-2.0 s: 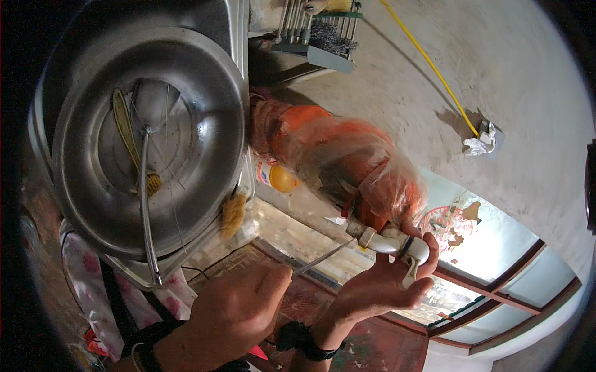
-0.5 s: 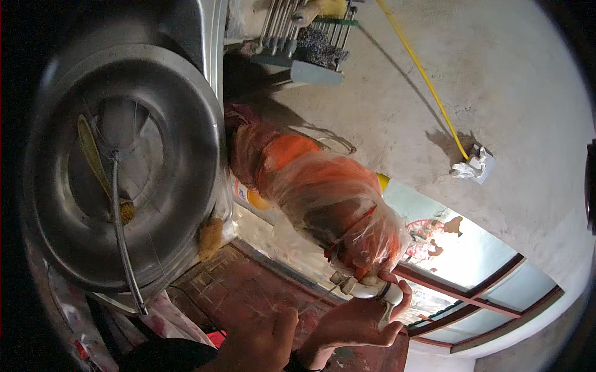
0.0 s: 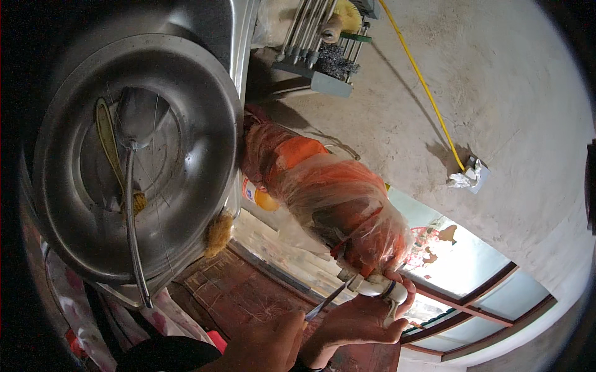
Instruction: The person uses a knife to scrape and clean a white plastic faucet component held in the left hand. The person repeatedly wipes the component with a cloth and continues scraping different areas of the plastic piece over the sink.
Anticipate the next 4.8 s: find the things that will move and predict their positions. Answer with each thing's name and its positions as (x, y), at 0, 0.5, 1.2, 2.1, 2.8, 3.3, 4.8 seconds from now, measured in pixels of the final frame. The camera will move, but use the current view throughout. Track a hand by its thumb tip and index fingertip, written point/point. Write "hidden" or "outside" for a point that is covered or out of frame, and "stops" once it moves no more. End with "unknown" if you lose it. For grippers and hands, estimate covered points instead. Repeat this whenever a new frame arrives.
small knife with grey and green handle: (314, 312) (320, 295) (320, 303) (325, 305) (307, 288) (323, 306) (322, 298)
left hand: (302, 324)/(300, 309) (306, 312)/(306, 298) (301, 322)/(301, 307) (311, 325)/(314, 305) (301, 312)/(299, 299) (311, 318)/(308, 315) (310, 315)/(306, 306)

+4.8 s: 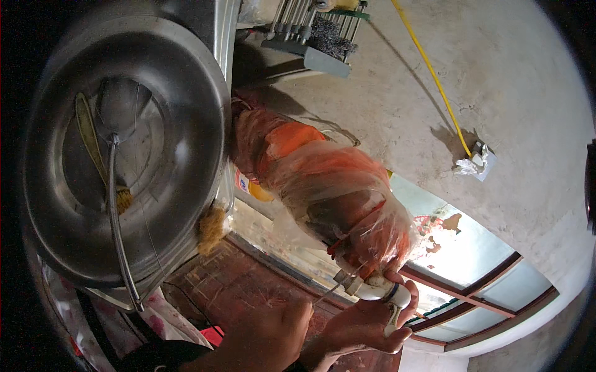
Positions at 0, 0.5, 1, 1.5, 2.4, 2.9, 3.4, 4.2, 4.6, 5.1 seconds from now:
small knife with grey and green handle: (320, 299) (305, 313) (310, 314) (314, 300) (300, 293) (306, 291) (278, 300) (309, 296) (283, 295) (312, 299)
left hand: (308, 318)/(303, 308) (296, 326)/(289, 321) (301, 320)/(288, 313) (297, 298)/(282, 294) (284, 306)/(265, 302) (291, 318)/(272, 311) (237, 322)/(233, 304) (279, 327)/(286, 315) (259, 317)/(266, 291) (287, 336)/(296, 301)

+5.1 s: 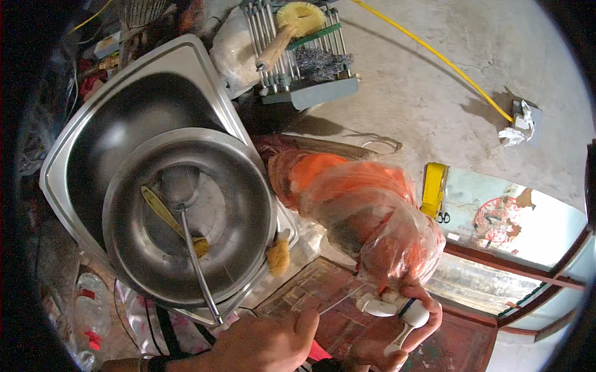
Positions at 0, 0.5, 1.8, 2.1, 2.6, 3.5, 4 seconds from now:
small knife with grey and green handle: (324, 311) (317, 314) (332, 320) (229, 282) (326, 312) (333, 309) (321, 310)
left hand: (300, 338)/(309, 312) (288, 337)/(292, 320) (317, 335)/(315, 328) (252, 300)/(243, 296) (318, 325)/(310, 322) (330, 322)/(320, 320) (314, 327)/(302, 323)
right hand: (412, 348)/(433, 296) (404, 360)/(430, 300) (408, 341)/(430, 295) (409, 350)/(432, 287) (414, 356)/(426, 288) (418, 353)/(428, 287) (420, 346)/(437, 279)

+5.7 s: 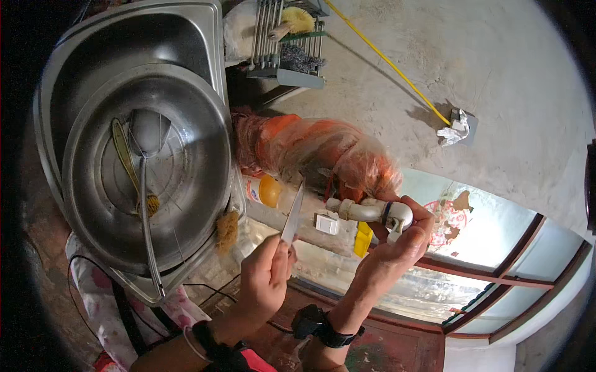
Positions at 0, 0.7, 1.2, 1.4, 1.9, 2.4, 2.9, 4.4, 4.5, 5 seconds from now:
small knife with grey and green handle: (288, 234) (309, 244) (308, 246) (309, 246) (309, 248) (311, 247) (311, 247) (236, 228) (238, 223) (258, 231)
white plastic faucet lever handle: (396, 229) (396, 229) (396, 229) (396, 229) (396, 229) (396, 229) (396, 229) (389, 236) (386, 238) (371, 252)
left hand: (293, 254)/(301, 248) (303, 256)/(312, 246) (303, 256)/(313, 247) (304, 257)/(313, 248) (304, 257)/(313, 249) (306, 261)/(311, 253) (306, 261)/(311, 251) (230, 220)/(246, 212) (232, 217)/(247, 208) (262, 234)/(268, 220)
right hand: (430, 232)/(403, 202) (428, 236)/(402, 205) (427, 237)/(401, 206) (428, 237)/(401, 206) (427, 238)/(401, 205) (428, 239)/(401, 205) (428, 240)/(401, 205) (407, 237)/(396, 202) (407, 246)/(397, 203) (358, 259)/(390, 228)

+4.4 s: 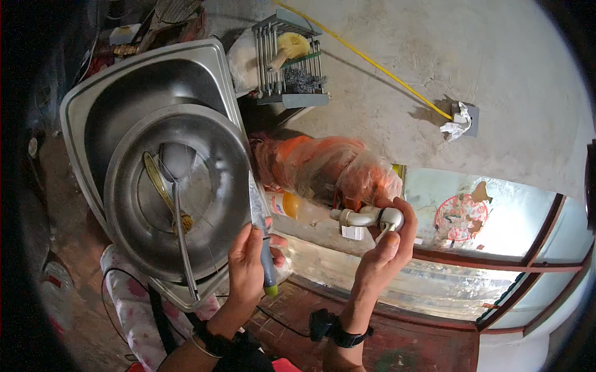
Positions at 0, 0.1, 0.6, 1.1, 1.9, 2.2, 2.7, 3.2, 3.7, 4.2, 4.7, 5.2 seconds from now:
small knife with grey and green handle: (261, 234) (262, 231) (281, 236) (287, 238) (287, 249) (283, 245) (284, 252) (282, 250) (267, 258) (267, 242) (279, 214) (275, 202)
white plastic faucet lever handle: (387, 229) (385, 231) (375, 245) (377, 249) (378, 249) (379, 248) (380, 247) (375, 268) stops
left hand: (255, 228)/(269, 221) (256, 225)/(270, 217) (284, 238)/(290, 226) (292, 239)/(296, 229) (293, 261)/(287, 241) (296, 255)/(284, 236) (288, 259)/(280, 245) (287, 257)/(280, 245) (271, 267)/(267, 256) (266, 242)/(264, 235) (276, 208)/(281, 204) (284, 226)/(284, 213)
right hand: (400, 228)/(397, 199) (400, 236)/(398, 200) (360, 251)/(395, 223) (365, 257)/(395, 220) (365, 257)/(396, 218) (367, 256)/(397, 217) (367, 256)/(397, 216) (370, 277)/(380, 259) (274, 230)/(277, 230) (301, 225)/(270, 226) (288, 245)/(286, 237) (289, 231)/(276, 240)

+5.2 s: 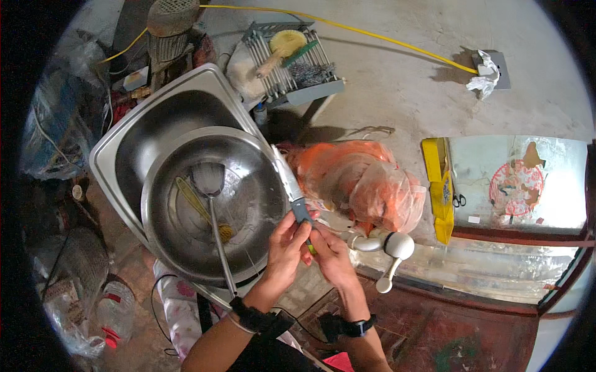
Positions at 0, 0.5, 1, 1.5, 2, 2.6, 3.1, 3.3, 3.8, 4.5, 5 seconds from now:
small knife with grey and green handle: (297, 202) (294, 199) (300, 190) (284, 223) (289, 239) (334, 271) (332, 269) (345, 272) (282, 250) (254, 302) (292, 310)
white plastic faucet lever handle: (392, 269) (392, 269) (392, 269) (383, 253) (398, 240) (390, 213) stops
left hand: (307, 224)/(308, 211) (301, 215)/(313, 213) (317, 217)/(317, 202) (297, 241)/(290, 231) (286, 249)/(295, 243) (325, 289)/(329, 288) (327, 288)/(324, 272) (340, 293)/(337, 272) (289, 270)/(298, 256) (284, 324)/(276, 295) (306, 300)/(301, 295)
right hand: (315, 229)/(305, 239) (310, 233)/(304, 234) (373, 299)/(402, 256) (350, 273)/(388, 233) (377, 254)/(428, 220) (371, 257)/(432, 207) (376, 225)/(433, 181) (379, 225)/(431, 179) (368, 233)/(428, 185) (339, 317)/(391, 276) (285, 329)/(286, 305)

